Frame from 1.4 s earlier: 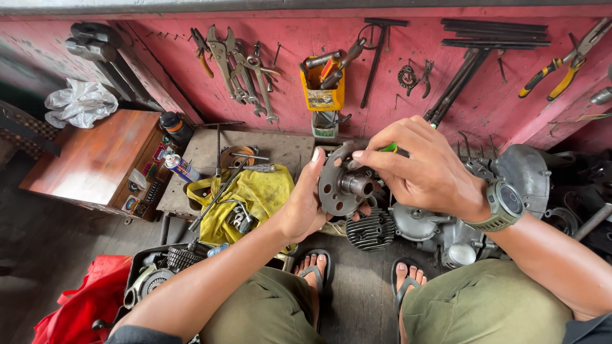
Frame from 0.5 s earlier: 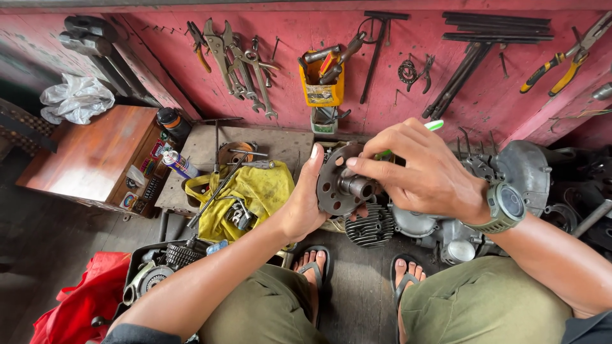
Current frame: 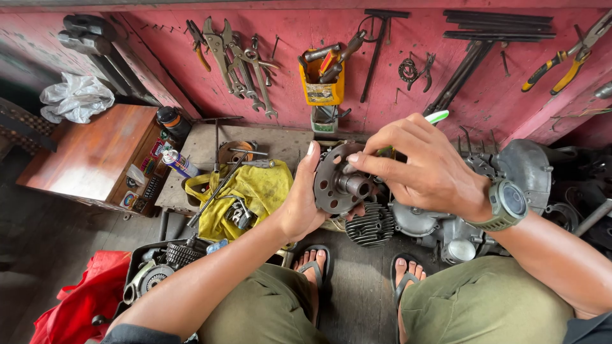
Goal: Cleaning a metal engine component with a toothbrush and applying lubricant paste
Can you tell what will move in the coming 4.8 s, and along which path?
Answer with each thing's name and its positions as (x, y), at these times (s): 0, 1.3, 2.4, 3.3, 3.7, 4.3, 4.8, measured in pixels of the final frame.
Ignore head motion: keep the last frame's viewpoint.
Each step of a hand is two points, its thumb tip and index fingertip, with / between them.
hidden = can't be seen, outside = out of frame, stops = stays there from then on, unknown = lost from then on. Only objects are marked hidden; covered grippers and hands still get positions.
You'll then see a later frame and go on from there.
white and green toothbrush: (392, 146) (397, 132) (401, 128) (399, 126) (398, 125) (396, 126) (404, 120)
left hand: (313, 142)/(367, 155) (312, 147)/(363, 165) (319, 147)/(370, 155) (319, 150)/(370, 170) (319, 150)/(368, 179) (319, 149)/(369, 168) (320, 149)/(367, 178)

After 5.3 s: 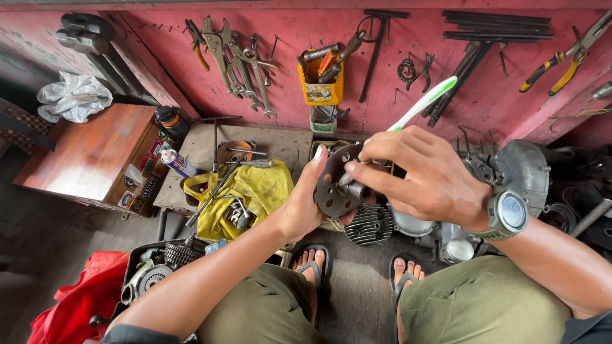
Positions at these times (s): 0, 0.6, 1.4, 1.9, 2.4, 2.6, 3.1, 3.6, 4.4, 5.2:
white and green toothbrush: (398, 126) (402, 121) (393, 125) (403, 115) (401, 117) (397, 120) (400, 123) (403, 121) (403, 118) (399, 121)
left hand: (320, 149)/(367, 177) (321, 150)/(367, 181) (324, 149)/(374, 191) (326, 149)/(378, 183) (325, 149)/(377, 182) (324, 149)/(377, 184) (322, 150)/(378, 171) (320, 151)/(375, 182) (305, 139)/(376, 160) (302, 141)/(368, 154)
right hand: (381, 167)/(352, 165) (391, 159)/(356, 159) (383, 169)/(350, 170) (389, 159)/(359, 159) (391, 161)/(356, 161) (383, 166)/(354, 164) (386, 166)/(354, 163) (394, 151)/(364, 150) (393, 136)/(371, 133) (390, 136)/(368, 128)

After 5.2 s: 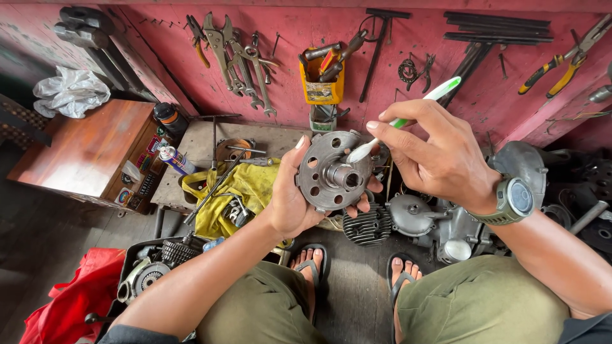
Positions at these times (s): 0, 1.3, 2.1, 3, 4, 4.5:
perforated metal disc with shaft: (334, 172) (340, 178) (340, 177) (341, 181) stops
white and green toothbrush: (404, 119) (403, 119) (400, 126) (393, 127) (391, 131) (398, 122)
left hand: (306, 138)/(371, 152) (317, 142)/(379, 162) (315, 142)/(374, 161) (319, 144)/(377, 164) (319, 142)/(378, 160) (322, 144)/(380, 172)
right hand: (394, 134)/(372, 125) (390, 136)/(379, 129) (385, 141)/(376, 135) (380, 148)/(370, 140) (382, 147)/(368, 141) (386, 140)/(373, 133)

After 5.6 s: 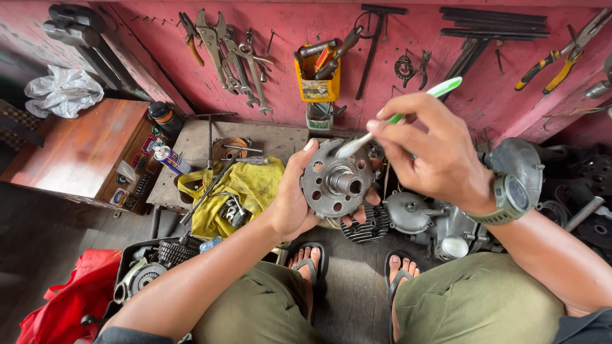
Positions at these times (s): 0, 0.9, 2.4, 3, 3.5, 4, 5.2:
perforated metal disc with shaft: (337, 178) (345, 186) (379, 123) (351, 123) (357, 125) (338, 122) (354, 126)
white and green toothbrush: (398, 117) (393, 124) (508, 152) (445, 159) (426, 143) (415, 146) (410, 149)
left hand: (314, 141)/(373, 167) (330, 147)/(375, 185) (335, 99)/(362, 75) (302, 116)/(327, 84) (314, 115)/(338, 85) (294, 119)/(323, 77) (314, 126)/(351, 83)
right hand: (381, 134)/(375, 126) (385, 139)/(366, 141) (497, 147)/(489, 138) (425, 153)/(422, 146) (413, 140)/(411, 129) (404, 144)/(405, 137) (401, 152)/(399, 153)

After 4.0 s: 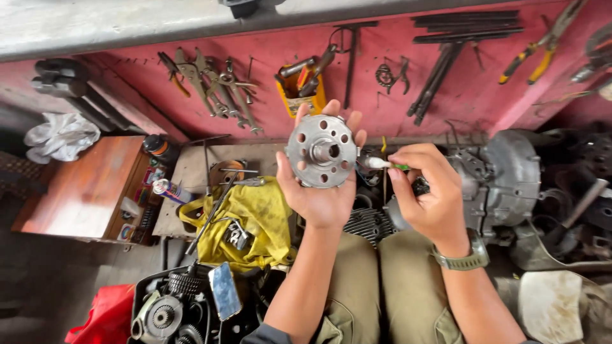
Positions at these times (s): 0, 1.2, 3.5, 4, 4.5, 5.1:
perforated metal disc with shaft: (322, 151) (335, 160) (353, 222) (331, 195) (280, 208) (247, 224)
white and green toothbrush: (403, 167) (397, 172) hidden hidden (370, 191) (354, 191)
left hand: (277, 154)/(301, 108) (295, 166)/(328, 116) (296, 194)/(335, 204) (288, 177)/(310, 175) (254, 195)/(267, 204) (227, 208)/(237, 217)
right hand: (391, 166)/(391, 159) (388, 176)/(387, 176) (454, 161)/(435, 154) (429, 153)/(425, 150) (363, 193)/(355, 167) (333, 190)/(327, 179)

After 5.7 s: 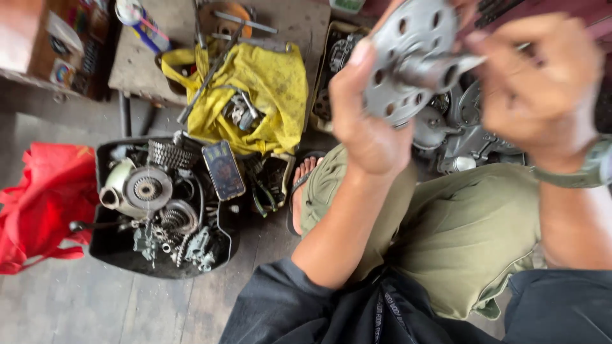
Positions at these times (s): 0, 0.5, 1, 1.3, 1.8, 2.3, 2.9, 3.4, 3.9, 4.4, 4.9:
perforated metal disc with shaft: (409, 60) (444, 64) (478, 52) (476, 59) (483, 62) (480, 63) (481, 65) (477, 62) (486, 51) (490, 49) (484, 49)
white and green toothbrush: (497, 55) (541, 58) (570, 38) (573, 30) (582, 37) (605, 21) (587, 32) (603, 17) (593, 14) (606, 13) (608, 9)
left hand: (363, 51)/(410, 3) (395, 52)/outside (440, 33)/outside (441, 41)/outside (444, 48)/(488, 6) (442, 51)/(483, 11) (442, 52)/(482, 12) (437, 52)/(472, 12) (442, 42)/outside (447, 42)/outside (441, 45)/outside
right hand: (483, 54)/(467, 42) (520, 61)/(503, 51) (569, 56)/(535, 37) (575, 55)/(544, 30) (560, 55)/(548, 29) (575, 44)/(569, 36) (558, 54)/(553, 43) (567, 41)/(558, 30) (562, 36)/(555, 26) (578, 31)/(573, 20) (576, 27)/(570, 14)

